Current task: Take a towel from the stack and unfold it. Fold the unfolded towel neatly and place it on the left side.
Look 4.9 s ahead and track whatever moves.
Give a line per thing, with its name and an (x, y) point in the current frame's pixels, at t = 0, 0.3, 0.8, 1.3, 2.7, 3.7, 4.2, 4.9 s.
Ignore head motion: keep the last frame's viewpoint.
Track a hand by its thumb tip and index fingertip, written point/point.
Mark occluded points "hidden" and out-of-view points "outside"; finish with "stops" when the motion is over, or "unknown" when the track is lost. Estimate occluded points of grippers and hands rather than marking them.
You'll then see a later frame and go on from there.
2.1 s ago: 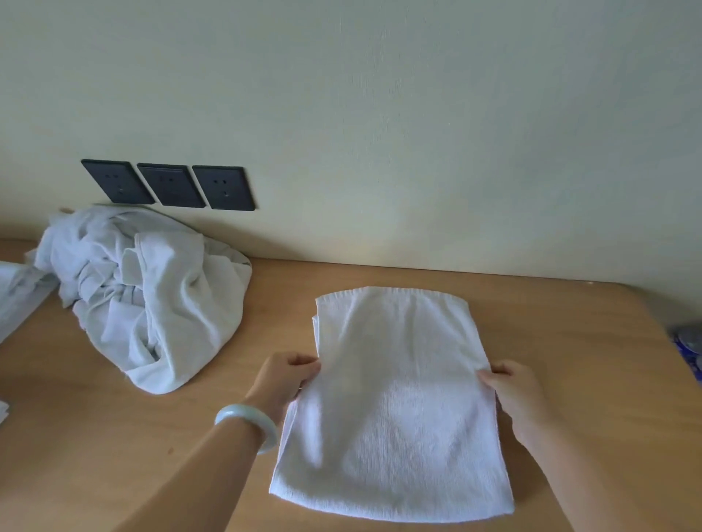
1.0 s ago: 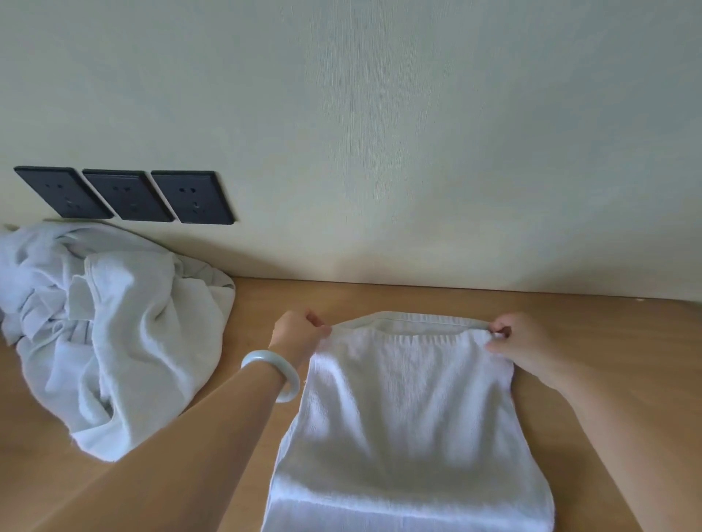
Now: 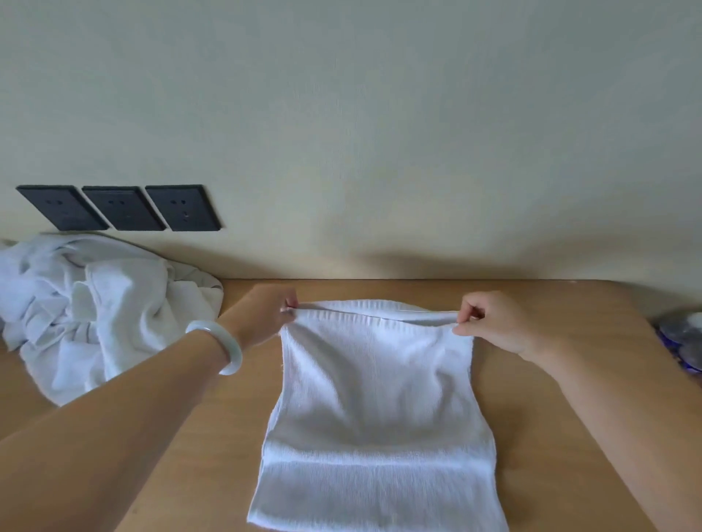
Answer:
white hand towel: (378, 417) (377, 367) (379, 248) (375, 296) (372, 425) (367, 419) (371, 425) (364, 434)
left hand: (291, 310)/(293, 314) (252, 270)/(248, 265) (188, 155)/(174, 148) (168, 148)/(127, 137) (275, 322)/(280, 321) (271, 494)/(253, 491) outside (310, 518)/(294, 464)
right hand: (456, 334)/(466, 330) (514, 304)/(535, 297) (619, 141)/(646, 153) (606, 153)/(610, 147) (444, 318)/(445, 313) (478, 492)/(490, 490) outside (418, 524)/(442, 475)

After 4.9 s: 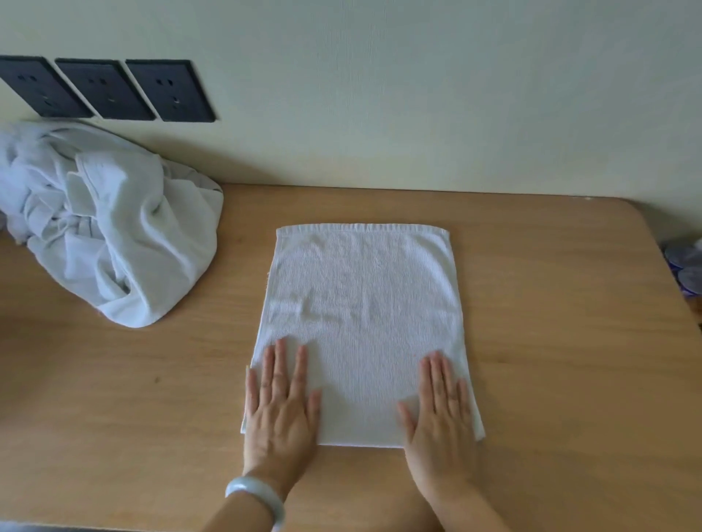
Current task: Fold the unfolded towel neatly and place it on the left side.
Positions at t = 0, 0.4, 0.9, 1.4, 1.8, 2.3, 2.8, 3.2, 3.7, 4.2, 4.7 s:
left hand: (312, 391)/(297, 350) (343, 334)/(331, 297) (356, 274)/(351, 240) (332, 261)/(314, 232) (334, 268)/(315, 236) (309, 374)/(295, 329) (345, 400)/(337, 357) (290, 412)/(272, 369) (287, 463)/(283, 402) (308, 447)/(300, 390) (260, 425)/(307, 410)
right hand: (407, 398)/(432, 364) (369, 334)/(384, 299) (362, 286)/(367, 260) (386, 256)/(404, 229) (395, 253)/(427, 229) (412, 375)/(434, 332) (364, 390)/(384, 354) (407, 425)/(441, 385) (460, 452)/(458, 410) (437, 432)/(414, 410) (456, 445)/(445, 464)

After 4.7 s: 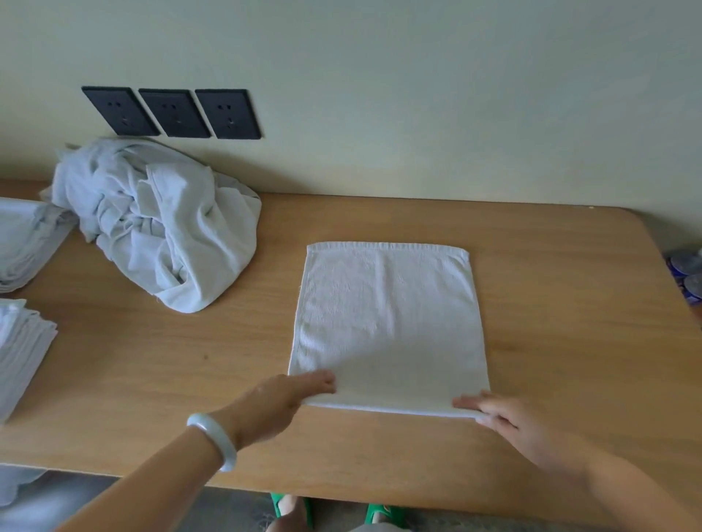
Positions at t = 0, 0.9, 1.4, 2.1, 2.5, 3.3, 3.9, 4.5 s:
white hand towel: (388, 329) (394, 352) (393, 347) (389, 330) (386, 332) (388, 341) (388, 341) (392, 333)
left hand: (297, 396)/(337, 385) (314, 297)/(309, 317) (311, 285)/(300, 297) (301, 351)/(293, 347) (295, 357)/(285, 362) (349, 335)/(350, 303) (418, 335)/(426, 306) (464, 343)/(471, 305)
right hand: (471, 417)/(461, 432) (472, 304)/(485, 322) (471, 295)/(492, 293) (310, 328)/(302, 293) (308, 333)/(300, 297) (405, 341)/(432, 321) (488, 378)/(496, 358) (489, 387)/(494, 393)

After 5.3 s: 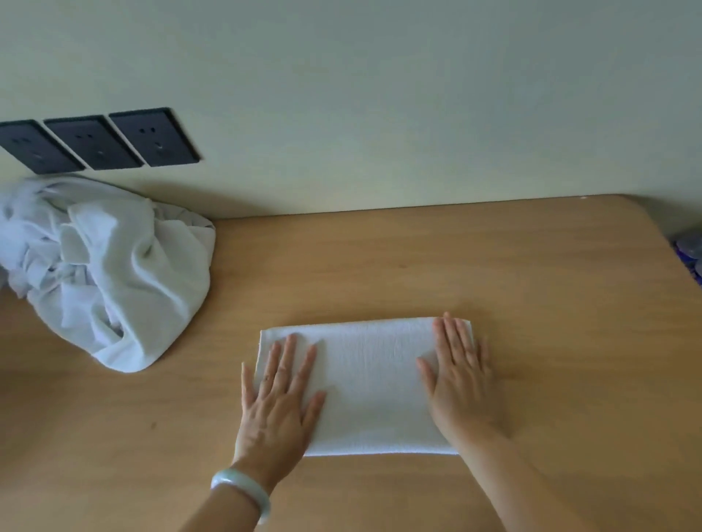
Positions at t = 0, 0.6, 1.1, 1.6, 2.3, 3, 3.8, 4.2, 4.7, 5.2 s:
white hand towel: (367, 386) (367, 386) (368, 384) (373, 363) (205, 327) outside outside outside outside outside
left hand: (318, 392)/(310, 348) (311, 360)/(298, 324) (279, 418)/(259, 432) (259, 383)/(269, 378) (12, 328)/(81, 331) outside outside outside outside outside
right hand: (424, 356)/(439, 328) (417, 353)/(431, 323) (449, 368)/(469, 369) (450, 319)/(458, 337) (287, 235)/(282, 250) outside outside outside outside outside

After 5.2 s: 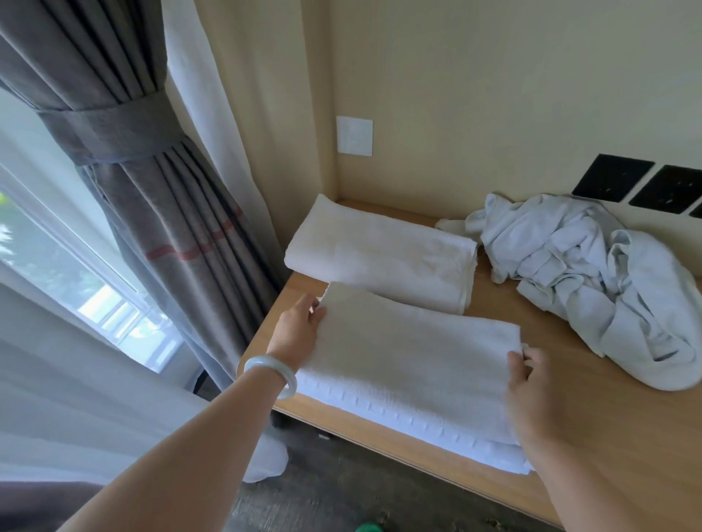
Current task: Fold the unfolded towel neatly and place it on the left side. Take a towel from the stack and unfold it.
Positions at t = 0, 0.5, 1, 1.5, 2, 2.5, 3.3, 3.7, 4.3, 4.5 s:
white hand towel: hidden hidden hidden hidden hidden (688, 299) outside outside outside outside
left hand: (320, 306)/(318, 315) (322, 312)/(317, 319) (352, 321)/(335, 292) (374, 343)/(370, 306) (404, 338)/(385, 310) (579, 306)/(572, 271) outside outside outside outside
right hand: (514, 353)/(511, 360) (509, 366)/(511, 375) (487, 358)/(511, 339) (452, 367)/(481, 342) (464, 353)/(487, 334) (649, 301)/(679, 278) outside outside outside outside

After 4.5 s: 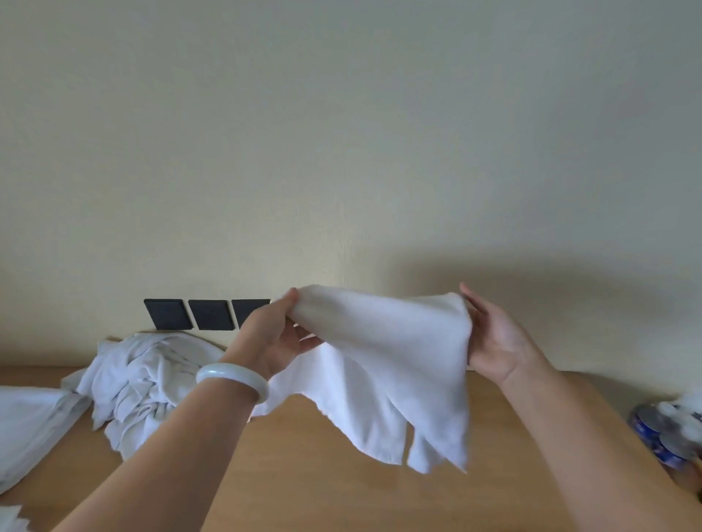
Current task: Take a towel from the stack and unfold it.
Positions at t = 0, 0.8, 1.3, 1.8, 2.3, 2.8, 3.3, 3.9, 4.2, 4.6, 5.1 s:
white hand towel: (384, 367) (377, 386) (370, 389) (353, 382) (358, 337) (360, 474) (358, 496) (363, 512) (363, 508) (368, 476) (366, 472)
left hand: (301, 292)/(312, 296) (325, 335)/(335, 316) (310, 319)/(319, 299) (273, 292)/(283, 293) (273, 252)/(277, 251) outside (275, 490)/(261, 492) (284, 485)/(279, 495) (315, 425)/(303, 434) (293, 468)/(316, 443) (304, 397)/(304, 405)
right hand: (441, 296)/(439, 304) (450, 355)/(443, 345) (485, 324)/(471, 334) (449, 310)/(432, 295) (463, 289)/(452, 269) outside (418, 477)/(424, 484) (455, 496)/(454, 504) (417, 470)/(421, 457) (434, 432)/(429, 425) (437, 425)/(439, 430)

